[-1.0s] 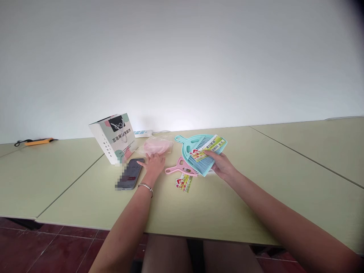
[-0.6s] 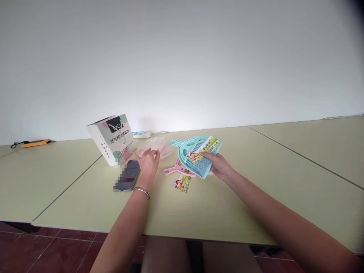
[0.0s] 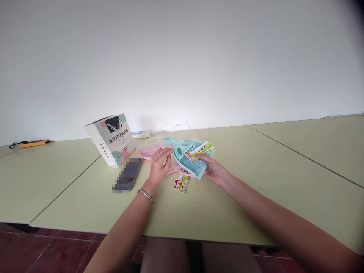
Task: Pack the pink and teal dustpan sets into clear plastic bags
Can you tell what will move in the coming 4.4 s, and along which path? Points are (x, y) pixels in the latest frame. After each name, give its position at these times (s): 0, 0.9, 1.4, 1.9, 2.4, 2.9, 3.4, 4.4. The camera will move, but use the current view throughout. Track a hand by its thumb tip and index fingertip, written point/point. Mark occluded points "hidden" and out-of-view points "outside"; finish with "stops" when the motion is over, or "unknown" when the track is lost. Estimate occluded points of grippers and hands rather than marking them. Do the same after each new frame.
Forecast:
teal dustpan and brush set with label: (189, 156) (191, 154) (185, 160) (187, 155) (188, 150) (187, 153) (185, 151) (216, 150)
clear plastic bag: (169, 141) (169, 140) (181, 152) (187, 152) (188, 152) (187, 154) (184, 153) (215, 150)
left hand: (170, 156)/(177, 152) (153, 146)/(149, 144) (180, 162)/(178, 155) (173, 161)/(175, 151) (175, 157)/(173, 155) (177, 169)/(175, 148) (170, 153)/(170, 156) (176, 169)/(175, 167)
right hand: (194, 155)/(192, 153) (194, 155)/(193, 152) (196, 152)/(205, 148) (197, 153)/(197, 154) (199, 152)/(200, 155) (197, 154)/(198, 156) (197, 165)/(199, 140) (227, 148)/(230, 145)

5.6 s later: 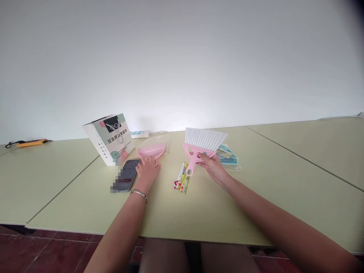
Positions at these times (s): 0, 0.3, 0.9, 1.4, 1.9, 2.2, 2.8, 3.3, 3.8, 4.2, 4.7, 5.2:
pink dustpan: (151, 152) (154, 148) (169, 182) (174, 183) (174, 180) (173, 182) (171, 186) (181, 187) (183, 186) (173, 163) (166, 155) (167, 158)
pink brush with white bristles: (201, 146) (199, 143) (182, 151) (182, 152) (198, 154) (193, 155) (184, 180) (183, 185) (183, 184) (173, 163) (166, 155) (168, 157)
left hand: (158, 163)/(152, 160) (153, 151)/(151, 150) (157, 147)/(156, 140) (163, 151)/(162, 147) (159, 148)/(160, 148) unknown
right hand: (196, 152)/(195, 151) (199, 151)/(200, 152) (189, 157)/(195, 156) (190, 154)/(194, 156) (209, 150)/(206, 145) (205, 153)/(199, 141) (186, 162)/(183, 159) (183, 165)/(185, 163) (185, 166)/(182, 166) (198, 147)/(195, 151) (184, 178)/(188, 168) (187, 173)/(185, 159)

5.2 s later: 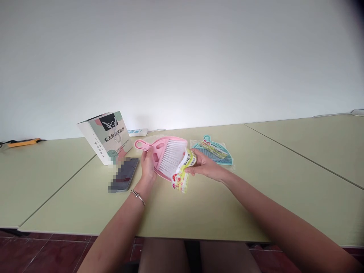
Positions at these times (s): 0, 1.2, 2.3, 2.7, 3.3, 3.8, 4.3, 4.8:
pink dustpan: (166, 157) (200, 147) (184, 165) (189, 153) (194, 147) (185, 152) (184, 158) (183, 156)
pink brush with white bristles: (167, 156) (200, 147) (185, 165) (190, 153) (194, 147) (185, 152) (184, 158) (183, 155)
colorful paper label: (183, 171) (211, 143) (191, 159) (197, 154) (200, 150) (188, 155) (183, 159) (183, 157)
clear plastic bag: hidden (155, 145) (174, 149) (179, 144) (181, 138) (184, 147) (183, 155) (183, 155)
left hand: (153, 147)/(153, 147) (165, 154)/(162, 154) (174, 155)/(178, 157) (184, 159)/(188, 160) (172, 146)/(162, 140) (181, 158)/(180, 147) (176, 160)/(175, 161) (174, 162)/(173, 157)
right hand: (186, 171)/(185, 157) (204, 149)/(205, 144) (189, 164)/(188, 157) (192, 158)/(193, 150) (196, 152)/(200, 146) (198, 151)/(208, 147) (192, 161)/(190, 157) (193, 161)/(192, 155)

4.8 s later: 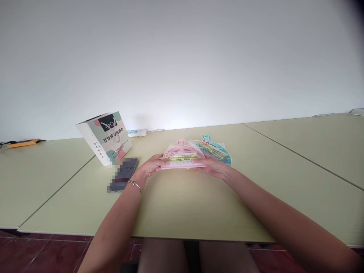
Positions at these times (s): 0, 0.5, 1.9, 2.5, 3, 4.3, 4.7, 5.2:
pink dustpan: (183, 156) (180, 152) (180, 155) (178, 159) (177, 155) (184, 160) (211, 139) (180, 157)
pink brush with white bristles: (183, 155) (180, 151) (180, 155) (178, 158) (177, 155) (185, 160) (211, 139) (180, 157)
colorful paper label: (182, 157) (180, 151) (180, 152) (176, 157) (177, 156) (188, 160) (214, 140) (180, 160)
clear plastic bag: (182, 155) (179, 154) (180, 156) (177, 162) (178, 160) (166, 149) (162, 156) (151, 156)
left hand: (173, 163)/(172, 158) (170, 160)/(168, 156) (167, 153)/(161, 154) (165, 148)/(169, 152) (163, 146)/(161, 147) (148, 147)/(148, 151) (148, 153)/(144, 149) (169, 148)/(172, 147)
right hand: (192, 161)/(191, 156) (192, 158)/(194, 161) (192, 156)/(199, 141) (192, 162)/(189, 155) (190, 155)/(198, 149) (194, 155)/(193, 152) (221, 142)/(222, 140) (189, 158)/(198, 143)

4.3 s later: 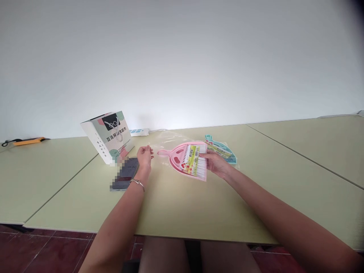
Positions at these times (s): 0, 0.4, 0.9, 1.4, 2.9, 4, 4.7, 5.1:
pink dustpan: (187, 159) (214, 139) (182, 156) (183, 163) (184, 167) (182, 165) (178, 159) (160, 146)
pink brush with white bristles: (188, 159) (214, 139) (182, 156) (183, 162) (184, 167) (182, 165) (178, 158) (161, 144)
colorful paper label: (191, 160) (217, 140) (183, 159) (186, 173) (210, 150) (195, 145) (179, 167) (182, 166)
clear plastic bag: (169, 149) (165, 155) (155, 154) stops
left hand: (150, 146)/(150, 150) (151, 152)/(146, 148) (172, 147)/(175, 147) (176, 148)/(180, 150) (176, 151)/(180, 156) (174, 148)/(181, 153) (170, 146)/(176, 150) (151, 142)/(154, 142)
right hand: (197, 155)/(196, 152) (224, 142)/(225, 140) (191, 158)/(201, 142) (188, 186)/(183, 160) (206, 152)/(205, 148) (201, 150)/(198, 156) (188, 170)/(181, 160) (190, 173)/(184, 172)

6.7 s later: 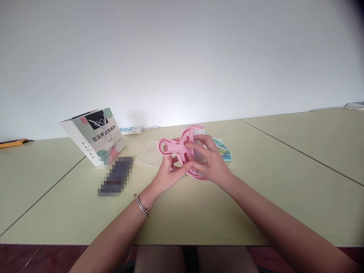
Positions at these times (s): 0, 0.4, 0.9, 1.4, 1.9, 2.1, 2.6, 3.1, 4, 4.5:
teal dustpan and brush set with label: (222, 151) (222, 151) (222, 151) (222, 151) (208, 149) (208, 150) (207, 137) (168, 154) (180, 150) (183, 152)
pink dustpan: (191, 151) (178, 158) hidden (144, 152) (143, 153) (138, 153) stops
pink brush with white bristles: (190, 152) (190, 152) (206, 131) (176, 161) stops
clear plastic bag: (224, 155) (224, 155) (224, 155) (224, 155) (209, 152) (208, 152) (208, 141) (169, 158) (176, 155) (144, 149)
left hand: (190, 162)/(184, 141) (190, 172)/(192, 155) (153, 143)/(146, 138) (149, 158)/(154, 157) (149, 155)/(156, 153) (151, 152)/(157, 151) (156, 146)/(158, 142) (157, 144)/(156, 148) (166, 150)/(164, 154) (133, 147)/(128, 145)
right hand: (188, 155)/(184, 147) (190, 157)/(187, 156) (205, 142)/(202, 141) (184, 165)/(175, 168) (216, 152)/(225, 150) (221, 148)/(225, 149) (226, 133)/(233, 135) (196, 144)/(199, 147) (192, 146)/(197, 145) (197, 145)/(202, 144)

